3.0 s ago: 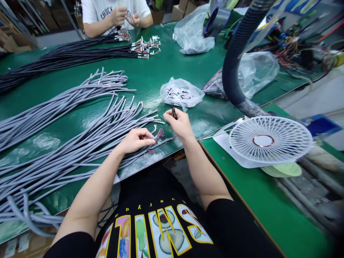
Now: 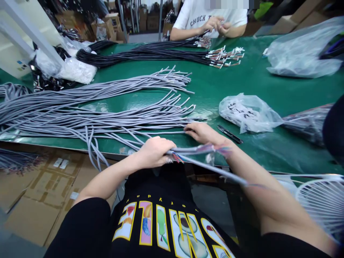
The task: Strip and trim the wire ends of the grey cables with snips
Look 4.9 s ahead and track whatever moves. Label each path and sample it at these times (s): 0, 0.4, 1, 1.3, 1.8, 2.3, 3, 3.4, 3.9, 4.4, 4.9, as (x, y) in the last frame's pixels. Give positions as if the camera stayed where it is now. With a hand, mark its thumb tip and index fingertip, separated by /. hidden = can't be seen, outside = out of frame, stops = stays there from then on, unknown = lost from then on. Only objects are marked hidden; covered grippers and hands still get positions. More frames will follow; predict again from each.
thin dark pick tool: hidden hidden (181, 125) (182, 128) (186, 128) (186, 129) (180, 128) (186, 133) (193, 140) hidden hidden
bunch of grey cables with coloured wire ends: (159, 152) (124, 156) (92, 160) (93, 167) (102, 165) (107, 164) (115, 161) stops
single grey cable: hidden hidden hidden hidden hidden hidden (166, 120) (161, 117) (148, 110) (157, 101) (167, 93)
right hand: (186, 132)/(184, 134) (185, 127)/(183, 128) (184, 129)/(182, 130) (185, 132)/(184, 130) (185, 133)/(184, 130) (185, 133)/(184, 130) (184, 132)/(183, 131) (190, 129)/(188, 127) (196, 143)/(196, 137) (257, 160)/(253, 150) (227, 152)/(220, 140)

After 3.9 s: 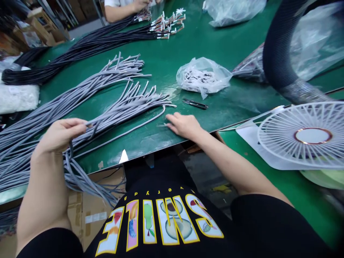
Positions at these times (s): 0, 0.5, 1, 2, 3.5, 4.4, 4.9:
thin dark pick tool: (163, 125) hidden hidden (198, 123) (183, 124) (182, 128) (183, 123)
single grey cable: (102, 118) (108, 105) (113, 93) (167, 125) (167, 122) (176, 124) (174, 120)
right hand: (166, 128)/(166, 121) (220, 121)/(215, 112) (194, 125)/(185, 115) (200, 126)/(192, 124) (187, 130)/(182, 126) (186, 133)/(178, 130) (189, 129)/(182, 123)

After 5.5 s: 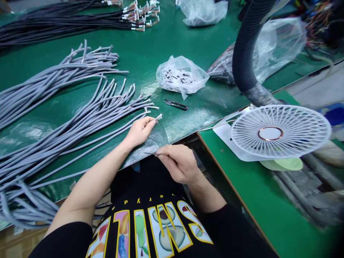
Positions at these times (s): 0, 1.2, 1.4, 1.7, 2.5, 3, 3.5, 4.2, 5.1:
thin dark pick tool: (156, 154) (165, 130) (161, 133) (167, 128) (169, 128) (169, 128) (168, 156) (162, 125) (178, 127)
single grey cable: (154, 121) (158, 127) (157, 128) (154, 122) (157, 125) (158, 125) (156, 126) (152, 120) (156, 124)
left hand: (156, 123)/(158, 125) (160, 127)/(160, 136) (157, 126)/(157, 134) (155, 123)/(155, 129) (159, 127)/(157, 129) (159, 128)/(156, 129) (157, 128)/(154, 129) (156, 118)/(154, 128) (157, 124)/(156, 132)
right hand: (161, 150)/(156, 153) (166, 129)/(164, 132) (162, 138)/(162, 143) (172, 134)/(167, 136) (174, 132)/(172, 135) (174, 132)/(172, 136) (170, 147)/(167, 149) (166, 130)/(160, 128) (176, 130)/(170, 130)

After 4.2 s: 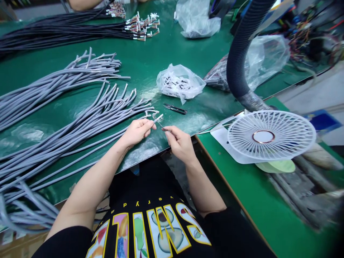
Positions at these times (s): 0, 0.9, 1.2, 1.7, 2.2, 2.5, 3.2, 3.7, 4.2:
thin dark pick tool: (162, 128) (179, 129) (178, 127) (173, 132) (173, 134) (173, 136) (170, 133) (170, 136) (165, 137)
single grey cable: (153, 123) (157, 127) (159, 128) (161, 130) (162, 134) (162, 135) (160, 134) (161, 132) (159, 129)
left hand: (158, 120)/(155, 130) (158, 127)/(157, 134) (160, 130)/(160, 131) (161, 133)/(161, 132) (162, 135)/(163, 134) (163, 139)/(166, 136) (162, 137)/(164, 135) (162, 134)/(168, 133) (160, 131)/(165, 123)
right hand: (167, 132)/(161, 130) (177, 132)/(171, 132) (184, 132)/(178, 128) (179, 135)/(173, 133) (178, 136)/(172, 136) (176, 137)/(171, 138) (173, 135)/(172, 137) (173, 136)/(171, 138) (164, 138)/(158, 129)

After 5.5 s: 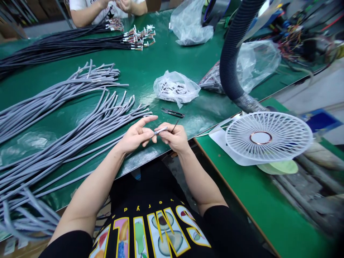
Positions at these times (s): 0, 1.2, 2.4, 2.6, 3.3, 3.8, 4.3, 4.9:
black snips: (173, 113) (173, 113) (177, 114) (170, 127) (163, 132) (190, 119) (166, 135) (168, 133)
thin dark pick tool: (175, 125) hidden (167, 121) stops
single grey cable: (156, 133) (152, 124) (150, 128) (150, 128) (151, 130) (153, 132) (154, 136) (156, 144)
left hand: (156, 133)/(158, 118) (151, 124)/(154, 123) (155, 123)/(154, 131) (156, 124)/(153, 133) (157, 125)/(153, 136) (158, 127)/(154, 138) (161, 131)/(149, 142) (162, 142)/(159, 149)
right hand: (157, 133)/(155, 133) (163, 123)/(160, 127) (177, 119)/(174, 117) (168, 131)/(164, 132) (161, 134)/(158, 138) (179, 122)/(173, 122) (163, 137)/(162, 137) (161, 141)/(162, 142)

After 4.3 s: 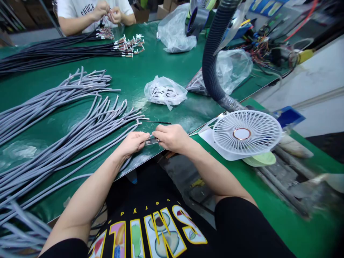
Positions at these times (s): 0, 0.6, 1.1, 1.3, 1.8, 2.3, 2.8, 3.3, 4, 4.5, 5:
black snips: (159, 136) (160, 133) (161, 129) (159, 129) (159, 134) (159, 125) (168, 129) (160, 131) (159, 124) (155, 127) (162, 134)
single grey cable: (147, 138) (149, 145) (146, 136) (144, 134) (145, 135) (151, 142) (144, 134) (146, 137) (146, 133) (143, 132) (148, 135)
left hand: (153, 133)/(142, 144) (155, 142)/(152, 150) (148, 131)/(146, 141) (147, 127)/(141, 138) (149, 130)/(145, 142) (155, 144)/(155, 149) (147, 133)/(149, 139) (148, 136)/(149, 145) (147, 135)/(146, 139) (151, 136)/(151, 136) (152, 135)/(151, 137)
right hand: (156, 138)/(155, 138) (154, 142)/(155, 143) (148, 134)/(150, 136) (147, 135)/(149, 136) (154, 134)/(148, 134) (151, 134)/(156, 135) (155, 133)/(152, 124) (151, 134)/(144, 133) (148, 129)/(151, 136) (145, 127)/(151, 134) (153, 134)/(153, 138)

